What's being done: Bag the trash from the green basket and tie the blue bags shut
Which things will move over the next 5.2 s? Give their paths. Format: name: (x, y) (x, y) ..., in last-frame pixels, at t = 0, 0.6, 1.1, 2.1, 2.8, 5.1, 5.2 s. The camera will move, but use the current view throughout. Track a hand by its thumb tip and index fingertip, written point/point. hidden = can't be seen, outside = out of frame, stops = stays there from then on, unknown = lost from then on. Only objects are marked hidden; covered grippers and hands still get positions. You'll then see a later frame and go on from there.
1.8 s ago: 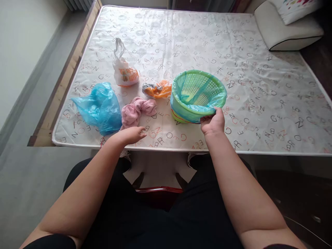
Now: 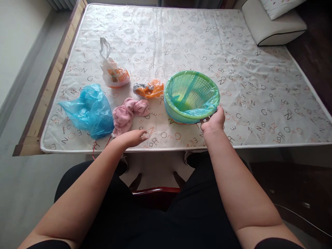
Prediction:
green plastic basket: (191, 97) (192, 96) (192, 98) (191, 98) (178, 102) (186, 107) (186, 107)
blue bin liner with red drawstring: (192, 102) (192, 100) (192, 102) (192, 104) (179, 106) (187, 112) (187, 112)
small crumpled orange and white plastic bag: (149, 89) (149, 89) (149, 89) (149, 89) (149, 89) (141, 119) (141, 121)
left hand: (148, 138)/(146, 132) (149, 138)/(148, 134) (149, 138)/(148, 134) (149, 139)/(148, 135) (144, 112)/(146, 107) unknown
right hand: (218, 105)/(212, 106) (222, 103)/(219, 105) (211, 107)/(214, 106) (212, 107)/(214, 101) (202, 104)/(201, 100) (139, 127)/(142, 117) (141, 126)/(142, 118)

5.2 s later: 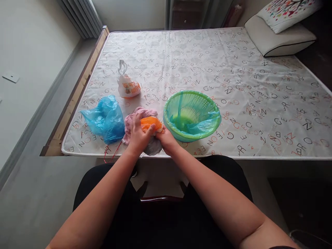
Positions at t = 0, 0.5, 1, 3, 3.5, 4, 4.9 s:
small crumpled orange and white plastic bag: (151, 128) (152, 130) (147, 139) (148, 136) (153, 148) (158, 137) (156, 137)
left hand: (153, 125)/(144, 114) (156, 127)/(154, 121) (151, 125)/(154, 124) (149, 126)/(153, 123) (156, 129)/(156, 124) (155, 133)/(154, 129) (157, 128)/(160, 127)
right hand: (150, 132)/(151, 125) (154, 136)/(158, 121) (140, 153)/(140, 136) (144, 150)/(152, 122) (143, 151)/(143, 142) (156, 136)/(155, 126) (153, 137)/(150, 118)

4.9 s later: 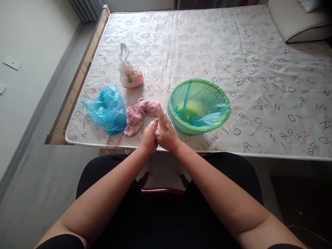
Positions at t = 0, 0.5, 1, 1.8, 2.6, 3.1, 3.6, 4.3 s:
green plastic basket: (199, 107) (199, 107) (199, 107) (199, 107) (199, 107) (205, 99) stops
blue bin liner with red drawstring: (201, 111) (201, 111) (201, 111) (201, 111) (201, 111) (209, 101) stops
small crumpled orange and white plastic bag: (158, 129) hidden hidden (160, 132) hidden hidden (183, 113) (183, 113)
pink cloth: (140, 113) (140, 113) (140, 113) (140, 113) (140, 113) (140, 114) (145, 116) (154, 119)
left hand: (159, 120)/(162, 119) (164, 123)/(166, 123) (159, 125)/(160, 132) (152, 117)/(165, 123) (151, 126)/(149, 127) (137, 120)/(135, 113) unknown
right hand: (155, 129)/(153, 108) (147, 138)/(143, 133) (154, 126)/(156, 132) (161, 123)/(164, 130) (174, 114)/(176, 105) (187, 111)/(184, 108) (168, 121)/(161, 118) (163, 141)/(161, 124)

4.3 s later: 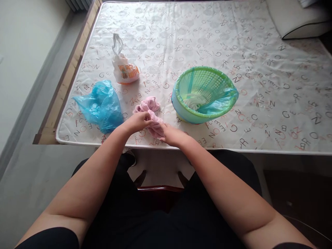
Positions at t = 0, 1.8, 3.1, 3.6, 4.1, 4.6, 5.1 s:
green plastic basket: (205, 95) (186, 101) stops
blue bin liner with red drawstring: (206, 100) (186, 105) (185, 104) (184, 104) (183, 104) (183, 104) (185, 102)
pink cloth: (150, 116) (166, 124) stops
right hand: (160, 139)/(158, 122) (209, 109)/(205, 106) (209, 105)/(207, 104) (207, 107)/(197, 111) (199, 114)/(199, 114) (206, 108)/(209, 107) (211, 102)/(216, 100)

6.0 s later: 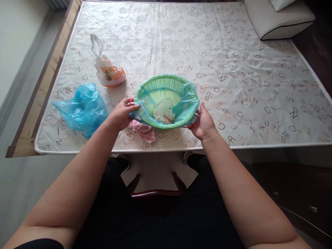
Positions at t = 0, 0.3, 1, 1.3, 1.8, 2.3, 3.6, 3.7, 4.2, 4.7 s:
left hand: (142, 106)/(138, 100) (141, 102)/(142, 109) (138, 101)/(137, 106) (140, 105)/(136, 105) (139, 108)/(137, 112) (135, 103)/(134, 105) (132, 100)/(129, 102) (133, 99)/(131, 102) (134, 99)/(130, 101) (125, 90)/(125, 88)

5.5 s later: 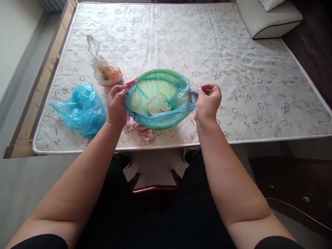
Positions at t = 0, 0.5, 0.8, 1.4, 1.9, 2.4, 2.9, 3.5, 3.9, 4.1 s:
blue bin liner with red drawstring: (160, 102) (159, 102) (154, 99) (156, 99) (151, 96) (162, 94) (166, 55) (155, 75) (162, 100) (164, 103)
left hand: (125, 88)/(125, 91) (118, 88)/(121, 92) (120, 84)/(121, 90) (122, 80)/(120, 77) (100, 74)/(95, 74) (106, 77)/(101, 76) (87, 64)/(79, 55) (93, 58)/(101, 68) (150, 86)/(149, 95) (157, 96)/(151, 103)
right hand: (201, 84)/(200, 87) (204, 80)/(201, 71) (185, 85)/(185, 82) (184, 94)/(186, 93) (198, 67)/(197, 64) (244, 35)/(241, 27) outside (216, 27)/(216, 3) (164, 77)/(158, 75) (169, 67)/(168, 73)

